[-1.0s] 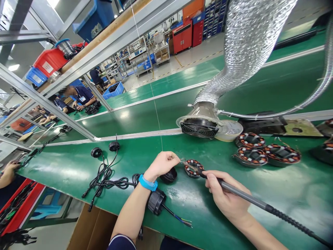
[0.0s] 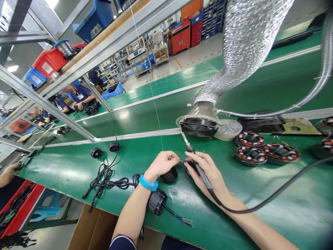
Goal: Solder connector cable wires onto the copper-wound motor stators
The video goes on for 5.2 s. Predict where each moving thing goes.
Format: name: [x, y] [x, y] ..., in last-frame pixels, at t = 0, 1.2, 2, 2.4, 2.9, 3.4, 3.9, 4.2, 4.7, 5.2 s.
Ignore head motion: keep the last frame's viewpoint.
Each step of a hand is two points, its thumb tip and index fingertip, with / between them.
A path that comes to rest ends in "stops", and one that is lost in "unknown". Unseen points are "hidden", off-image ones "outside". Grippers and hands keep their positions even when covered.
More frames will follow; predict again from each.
soldering iron: [199, 169] [200, 173] [198, 167] [199, 166] [223, 185] [226, 189] [227, 189] [230, 190] stops
left hand: [180, 160]/[179, 163] [183, 164]/[183, 166] [182, 163]/[179, 165] [186, 164]/[179, 165] [185, 166]/[179, 164] stops
right hand: [188, 163]/[184, 153] [190, 167]/[185, 159] [185, 166]/[186, 154] [186, 165]/[187, 153] [207, 174]/[202, 170] [211, 177]/[203, 177] [210, 176]/[203, 176] [213, 176]/[206, 176] stops

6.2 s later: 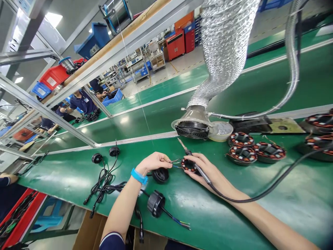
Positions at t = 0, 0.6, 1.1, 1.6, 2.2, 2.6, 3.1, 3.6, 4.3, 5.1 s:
soldering iron: [198, 168] [197, 167] [198, 168] [198, 169] [197, 169] [198, 169] [196, 167] [190, 162] [190, 162] [195, 164]
black motor cap with connector cable: [161, 174] [162, 174] [164, 175] [165, 175] [166, 176] [166, 175] [166, 174] [167, 176] [167, 176] [165, 174]
left hand: [178, 170]/[171, 166] [178, 164]/[171, 167] [185, 164]/[174, 167] [185, 164]/[175, 165] [187, 164]/[174, 164] [184, 156]/[176, 164] [181, 162]/[174, 163] [181, 158]/[176, 164] [184, 161]/[175, 164] [179, 160]/[175, 161]
right hand: [187, 169]/[183, 158] [187, 169]/[184, 158] [187, 169]/[184, 158] [186, 169]/[183, 158] [186, 169]/[183, 158] [187, 169]/[184, 159] [186, 166]/[182, 157] [182, 160]/[177, 153] [182, 160]/[179, 154] [186, 163]/[183, 155]

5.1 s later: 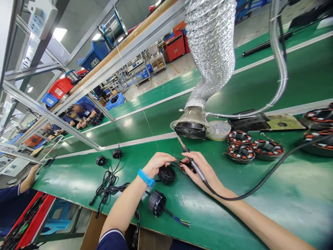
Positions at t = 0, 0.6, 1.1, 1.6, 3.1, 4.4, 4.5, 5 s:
soldering iron: [194, 164] [249, 165] [199, 179] [202, 173] [200, 171] [203, 173] [204, 173] [194, 171]
copper-wound motor stator: [188, 165] [164, 147] stops
copper-wound motor stator: [241, 153] [239, 153] [192, 173] [193, 172] [190, 170] [191, 171] [191, 171] [184, 171]
black motor cap with connector cable: [166, 174] [150, 152] stops
thin solder wire: [140, 104] [132, 100] [142, 107] [146, 106] [146, 108] [165, 113] [154, 114] [151, 109]
left hand: [178, 160]/[175, 162] [149, 134]/[149, 138] [181, 165]/[180, 172] [185, 167]/[181, 168] [186, 171]/[180, 173] [186, 234]/[178, 230] [182, 231]/[176, 234] [170, 170]/[174, 172]
right hand: [185, 163]/[181, 155] [241, 166]/[231, 150] [194, 178]/[187, 168] [191, 175]/[189, 164] [190, 176]/[185, 162] [187, 177]/[188, 162] [188, 176]/[188, 162] [179, 175]/[179, 161]

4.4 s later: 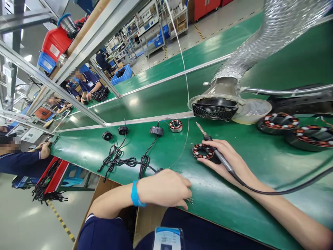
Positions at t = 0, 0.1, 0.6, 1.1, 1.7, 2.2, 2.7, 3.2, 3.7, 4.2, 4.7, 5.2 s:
soldering iron: [219, 155] [220, 155] [210, 153] [210, 150] [208, 154] [207, 154] [202, 155] [203, 149] [235, 157] [227, 155] [229, 154] [233, 154]
copper-wound motor stator: [204, 152] [204, 152] [196, 152] stops
black motor cap with connector cable: [161, 177] [161, 178] hidden hidden [171, 165] [171, 167] [173, 169] [170, 164] [170, 159] stops
thin solder wire: [187, 83] [171, 85] [168, 78] [168, 80] [157, 81] [158, 83] [158, 80] [157, 79] [156, 82] stops
left hand: [190, 205]/[181, 201] [185, 201]/[178, 203] [180, 150]/[184, 151] [188, 153]/[189, 153] [191, 150]/[187, 150] [192, 152]/[187, 152] [190, 158]/[185, 157] [189, 148]/[182, 150] [182, 144]/[180, 146] stops
right hand: [199, 157]/[202, 143] [199, 157]/[202, 143] [191, 155]/[194, 141] [192, 150]/[195, 141] [190, 150]/[193, 143] [188, 151]/[192, 141] [187, 148]/[185, 141] [190, 146]/[188, 139] [214, 147]/[209, 149] [208, 147]/[204, 150] [208, 146]/[204, 149] [213, 145]/[209, 149]

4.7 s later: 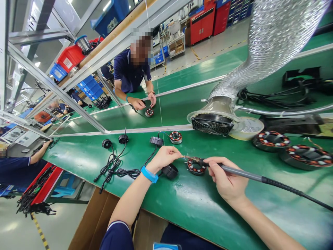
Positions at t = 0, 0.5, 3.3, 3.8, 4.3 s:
soldering iron: [228, 169] [232, 170] hidden [207, 171] hidden
black motor cap with connector cable: [170, 171] [170, 171] hidden [169, 176] [169, 178]

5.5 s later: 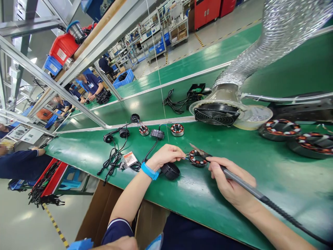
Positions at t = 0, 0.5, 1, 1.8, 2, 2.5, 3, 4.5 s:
soldering iron: [229, 174] [203, 160] [198, 159] [195, 158] [197, 159] [205, 166] [209, 161] [245, 192]
thin solder wire: [161, 90] [163, 89] [163, 88] [164, 89] [168, 90] [163, 91] stops
left hand: [186, 156]/[184, 159] [186, 157]/[185, 159] [187, 158]/[183, 161] [190, 163]/[185, 162] [191, 161]/[185, 162] [189, 159]/[185, 161] [195, 161]/[183, 164] [190, 161]/[186, 165]
right hand: [211, 162]/[205, 161] [192, 156]/[187, 147] [190, 155]/[183, 148] [188, 157]/[180, 148] [190, 158]/[181, 148] [194, 162]/[189, 152] [197, 159]/[195, 148] [225, 178]/[218, 181]

